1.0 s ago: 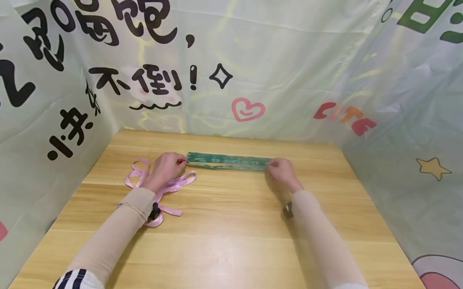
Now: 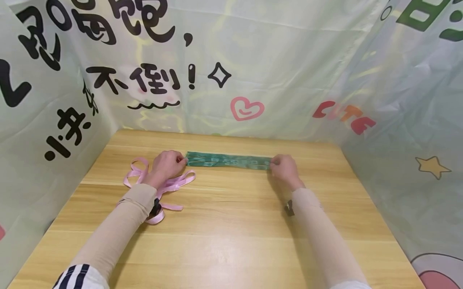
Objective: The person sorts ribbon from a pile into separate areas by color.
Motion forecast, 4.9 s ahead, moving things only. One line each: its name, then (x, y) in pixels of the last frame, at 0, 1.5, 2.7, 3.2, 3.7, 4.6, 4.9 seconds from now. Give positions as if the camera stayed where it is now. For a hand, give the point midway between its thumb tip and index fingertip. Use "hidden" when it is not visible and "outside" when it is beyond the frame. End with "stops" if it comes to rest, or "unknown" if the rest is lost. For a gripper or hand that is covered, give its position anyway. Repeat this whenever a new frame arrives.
pink satin ribbon: (180, 180) (180, 180) (180, 180) (182, 179) (176, 181) (168, 173) (168, 168)
left hand: (188, 163) (177, 164) (181, 175) (186, 179) (179, 182) (168, 174) (162, 170)
right hand: (276, 165) (252, 165) (197, 171) (190, 179) (182, 183) (189, 173) (195, 169)

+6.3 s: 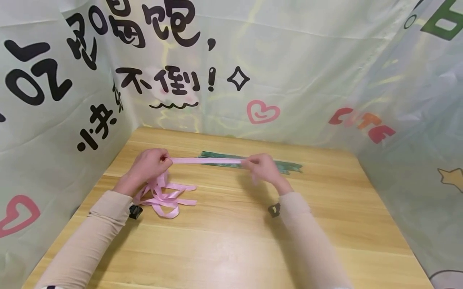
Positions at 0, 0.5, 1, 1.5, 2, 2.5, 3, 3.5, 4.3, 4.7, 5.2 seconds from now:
pink satin ribbon: (207, 161) (214, 160) (221, 161) (231, 163) (243, 170) (250, 181) (249, 188) (250, 190) (252, 192) (247, 192) (247, 192)
left hand: (168, 163) (166, 162) (164, 161) (167, 163) (180, 168) (186, 179) (178, 184) (177, 186) (180, 185) (179, 179) (169, 174)
right hand: (245, 164) (260, 165) (276, 165) (292, 169) (308, 177) (314, 188) (319, 197) (322, 199) (325, 202) (327, 192) (292, 175)

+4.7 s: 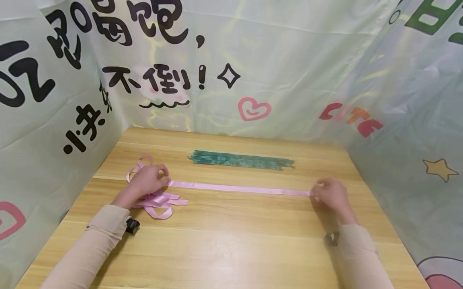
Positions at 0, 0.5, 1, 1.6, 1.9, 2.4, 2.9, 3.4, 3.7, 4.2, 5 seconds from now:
pink satin ribbon: hidden (164, 210) (164, 210) (164, 210) (164, 210) (162, 207) (161, 206) (161, 204) (162, 201) (161, 198) (164, 188)
left hand: (171, 179) (161, 174) (158, 184) (164, 204) (164, 207) (161, 206) (162, 205) (156, 207) (152, 206) (154, 198) (149, 194)
right hand: (319, 187) (285, 171) (236, 171) (198, 185) (182, 197) (165, 204) (167, 203) (172, 202) (179, 199) (188, 190) (200, 179)

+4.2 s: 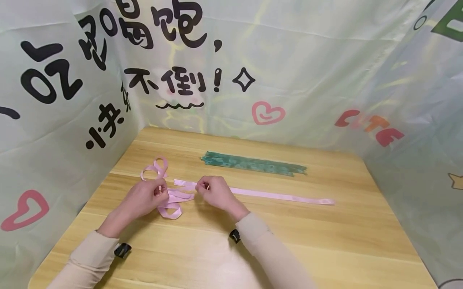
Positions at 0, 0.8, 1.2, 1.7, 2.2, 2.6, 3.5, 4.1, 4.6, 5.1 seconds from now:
pink satin ribbon: (173, 197) (176, 187) (184, 182) (193, 178) (199, 174) (206, 174) (219, 172) (243, 177) (253, 186) (252, 192)
left hand: (166, 196) (162, 192) (165, 190) (170, 186) (164, 180) (155, 180) (150, 174) (164, 173) (173, 182) (175, 188)
right hand: (200, 190) (212, 180) (222, 176) (230, 172) (248, 170) (260, 171) (295, 173) (326, 183) (344, 195) (340, 204)

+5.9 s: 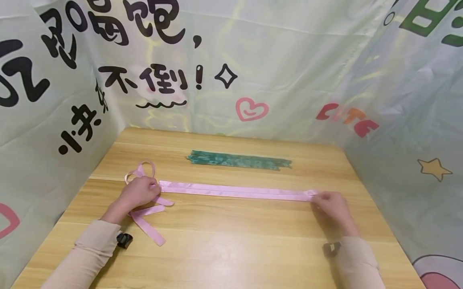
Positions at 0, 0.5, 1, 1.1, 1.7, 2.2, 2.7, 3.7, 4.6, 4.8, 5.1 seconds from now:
pink satin ribbon: (236, 194) (237, 194) (238, 195) (238, 195) (224, 198) stops
pink satin ribbon: (142, 170) (142, 170) (142, 170) (142, 170) (142, 170) (142, 170) (142, 170) (142, 170) (142, 170) (126, 183) (124, 183)
left hand: (156, 191) (156, 192) (158, 192) (159, 192) (146, 181) (141, 177) (146, 187) (150, 206) (149, 212) (149, 210) (152, 202)
right hand: (319, 202) (319, 202) (319, 201) (319, 200) (307, 184) (263, 176) (220, 177) (174, 197) (158, 209) stops

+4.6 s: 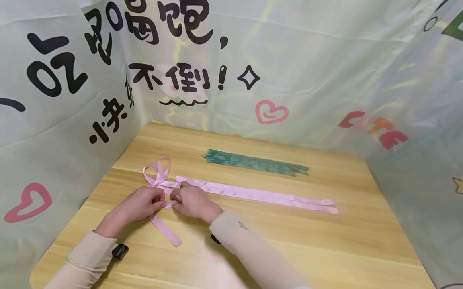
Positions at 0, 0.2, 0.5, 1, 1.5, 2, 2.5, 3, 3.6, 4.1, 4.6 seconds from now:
pink satin ribbon: (160, 173) (159, 174) (159, 174) (159, 175) (157, 176) (156, 175) (155, 175) (154, 175) (156, 177) (169, 185) (181, 188)
left hand: (166, 206) (166, 204) (170, 197) (168, 204) (168, 203) (172, 197) (168, 197) (171, 195) stops
right hand: (174, 203) (173, 203) (172, 203) (176, 198) (180, 202) (180, 198) (182, 196) (175, 193) (184, 193) (189, 190) (203, 187)

